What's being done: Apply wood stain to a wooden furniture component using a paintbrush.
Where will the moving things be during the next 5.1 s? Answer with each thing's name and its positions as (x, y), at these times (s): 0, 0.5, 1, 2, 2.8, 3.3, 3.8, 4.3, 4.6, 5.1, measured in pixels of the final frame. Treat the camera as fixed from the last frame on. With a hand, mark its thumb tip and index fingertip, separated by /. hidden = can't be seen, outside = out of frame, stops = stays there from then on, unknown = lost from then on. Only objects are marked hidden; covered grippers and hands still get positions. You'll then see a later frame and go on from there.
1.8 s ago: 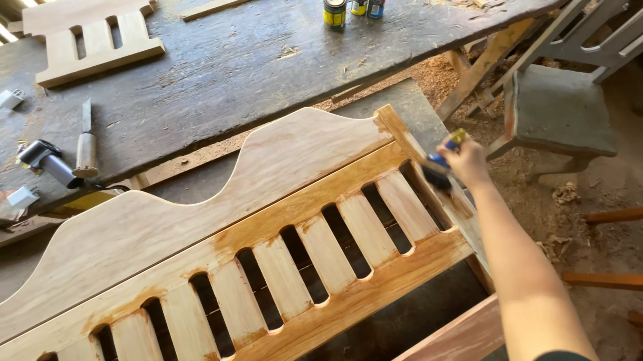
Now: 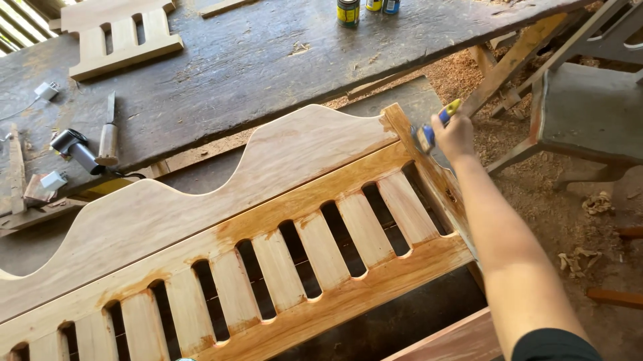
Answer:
blue and yellow paintbrush: (432, 129) (367, 159) (398, 160) outside outside outside (295, 359) (447, 241) (470, 218) (456, 205)
right hand: (435, 113)/(440, 116) (357, 158)/(357, 159) (399, 145)/(404, 142) outside outside outside (299, 349)/(304, 335) (470, 225)/(477, 224) (469, 193)/(485, 183) (448, 185)/(464, 176)

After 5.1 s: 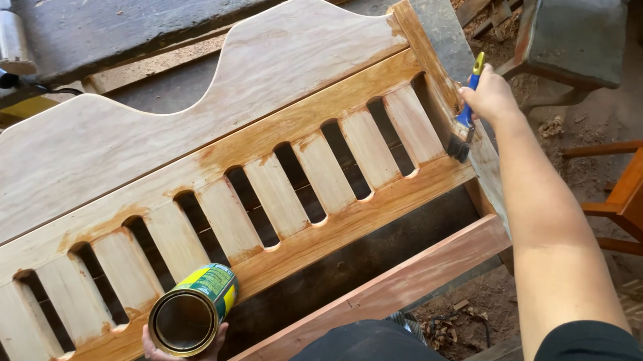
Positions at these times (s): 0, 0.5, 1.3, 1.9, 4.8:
blue and yellow paintbrush: (467, 112) (454, 105) (451, 115) (462, 116) (481, 69)
left hand: (186, 326)/(170, 312) (145, 323)/(183, 301) stops
right hand: (463, 88)/(480, 79) (450, 86)/(463, 77) (432, 101)/(441, 81) (443, 103)/(453, 97) (498, 55)/(502, 57)

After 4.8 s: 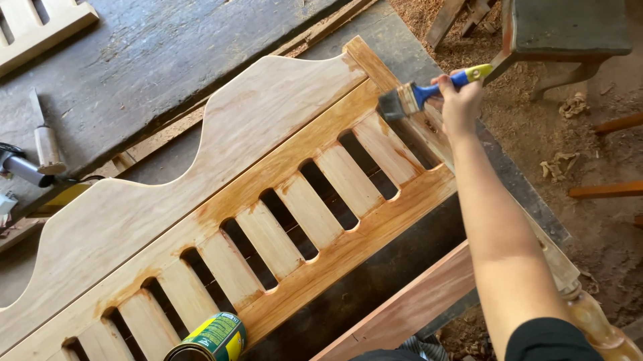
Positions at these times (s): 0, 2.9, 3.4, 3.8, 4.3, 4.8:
blue and yellow paintbrush: (427, 92) (396, 162) (357, 121) (375, 166) (326, 165) (336, 144)
right hand: (439, 78)/(444, 79) (390, 158)/(392, 151) (355, 114)/(364, 109) (364, 154)/(373, 140) (318, 177)/(315, 175) (325, 154)/(323, 140)

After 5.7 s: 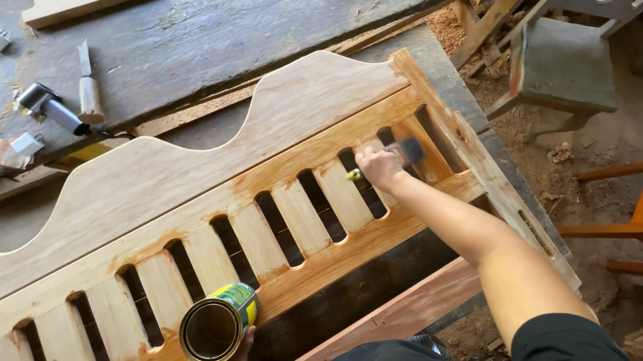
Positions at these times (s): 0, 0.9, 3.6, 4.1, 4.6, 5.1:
blue and yellow paintbrush: (387, 160) (390, 167) (472, 121) (467, 140) (429, 135) (410, 158)
right hand: (366, 162)/(367, 161) (374, 173)/(375, 175) (477, 105)/(484, 109) (465, 123)/(473, 123) (428, 127)/(437, 133) (395, 149)/(398, 142)

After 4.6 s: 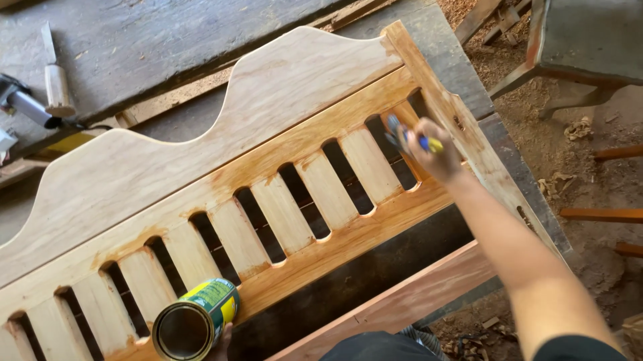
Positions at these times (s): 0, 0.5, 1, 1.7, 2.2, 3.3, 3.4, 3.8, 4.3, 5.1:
blue and yellow paintbrush: (412, 138) (392, 161) (390, 167) (417, 160) (502, 167) (296, 272) (300, 262) (281, 251) (253, 236) (140, 339)
open green and yellow stain can: hidden (193, 319) (190, 324) (188, 325) (186, 326) (165, 328) stops
right hand: (411, 130)/(419, 136) (377, 152)/(381, 145) (377, 159)/(381, 154) (407, 144)/(410, 144) (498, 151)/(501, 160) (291, 262)/(300, 261) (293, 251)/(302, 250) unknown

